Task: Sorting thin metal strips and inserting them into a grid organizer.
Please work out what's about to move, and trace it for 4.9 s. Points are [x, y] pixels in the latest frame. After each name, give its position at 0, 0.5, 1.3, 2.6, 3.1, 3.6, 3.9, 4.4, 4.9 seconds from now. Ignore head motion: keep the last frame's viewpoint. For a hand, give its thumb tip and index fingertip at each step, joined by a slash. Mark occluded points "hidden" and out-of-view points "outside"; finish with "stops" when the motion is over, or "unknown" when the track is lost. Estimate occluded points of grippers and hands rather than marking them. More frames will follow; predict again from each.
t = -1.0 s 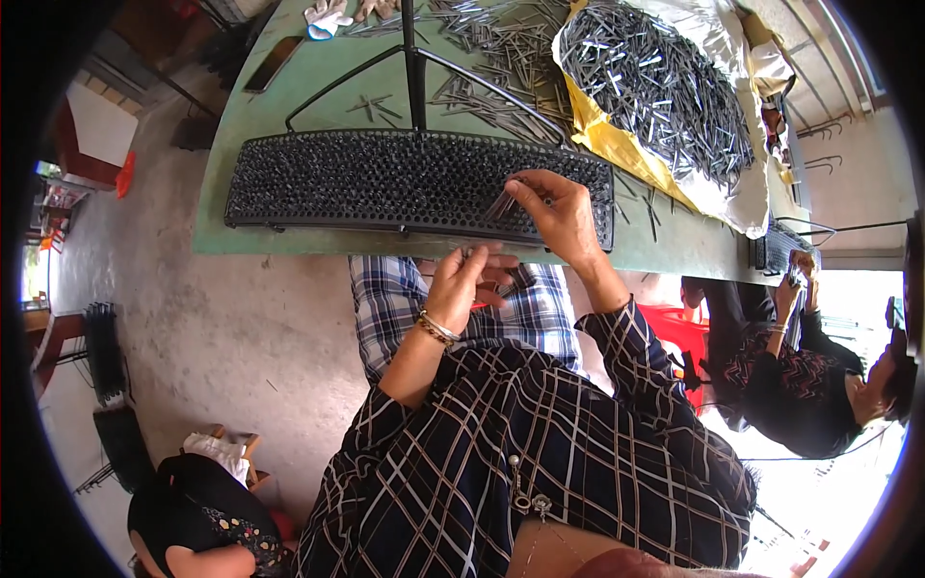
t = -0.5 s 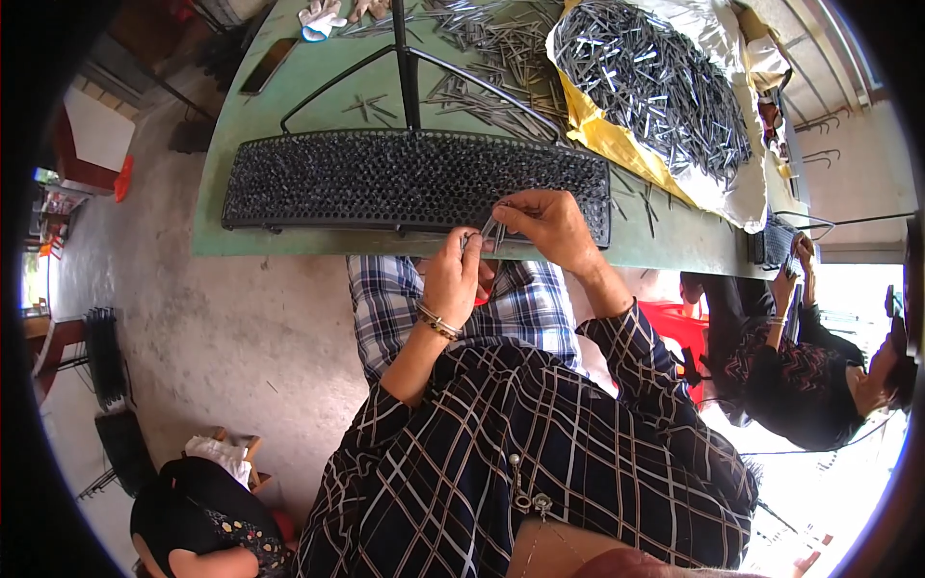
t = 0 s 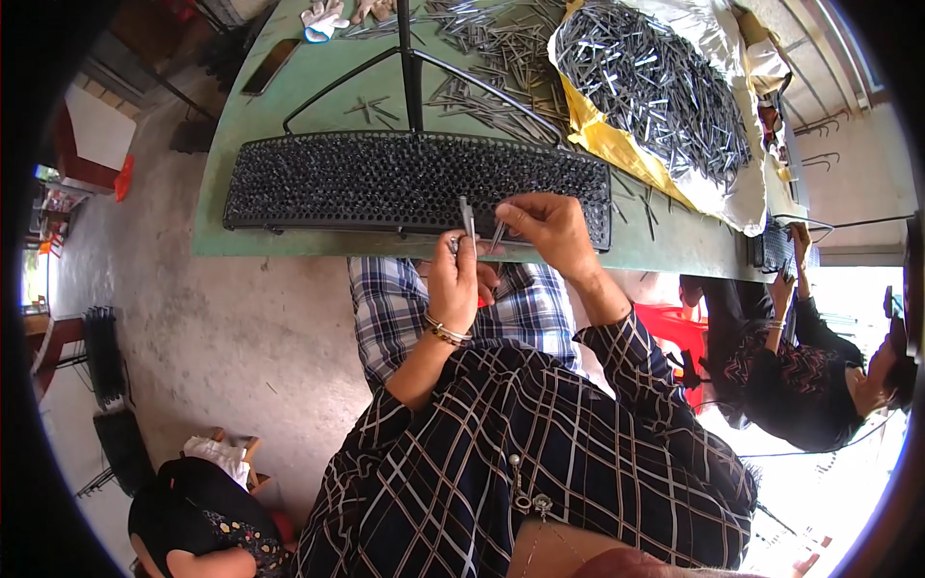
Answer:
bunch of thin metal strips: [467, 225] [482, 248] [491, 249] [489, 281] [488, 279] [488, 278] [486, 271] [489, 257] [484, 255]
left hand: [471, 240]/[475, 240] [483, 258]/[489, 262] [490, 264]/[495, 268] [493, 277]/[512, 271] [492, 272]/[511, 266] [493, 269]/[514, 268] [492, 262]/[513, 262] [494, 264]/[516, 262] [486, 259]/[510, 256]
right hand: [505, 209]/[505, 206] [504, 189]/[508, 181] [497, 207]/[488, 189] [513, 202]/[511, 185] [514, 203]/[512, 180] [519, 203]/[522, 184] [516, 205]/[515, 188] [513, 214]/[504, 192] [495, 236]/[497, 214]

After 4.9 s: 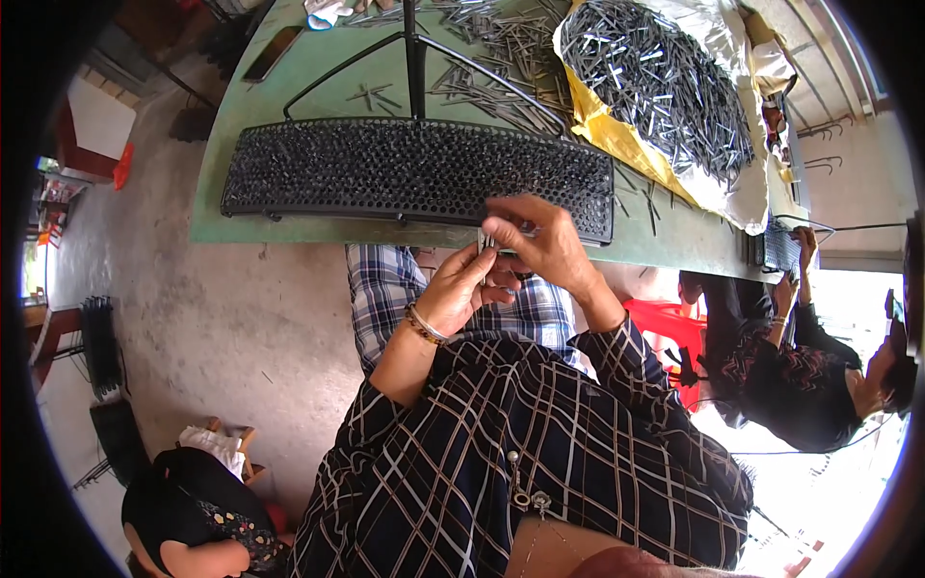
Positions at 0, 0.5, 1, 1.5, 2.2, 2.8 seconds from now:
bunch of thin metal strips: [486, 244] [485, 238] [463, 229] [467, 230] [468, 229] [461, 220]
a few thin metal strips: hidden hidden [493, 198] [511, 199] [512, 195] [493, 212]
left hand: [488, 249]/[512, 246] [484, 242]/[502, 245] [464, 238]/[485, 240] [467, 238]/[489, 241] [468, 239]/[489, 243] [463, 232]/[482, 231]
right hand: [497, 225]/[499, 203] [499, 226]/[497, 223] [502, 185]/[505, 175] [495, 196]/[497, 183] [495, 196]/[498, 182] [500, 197]/[499, 189]

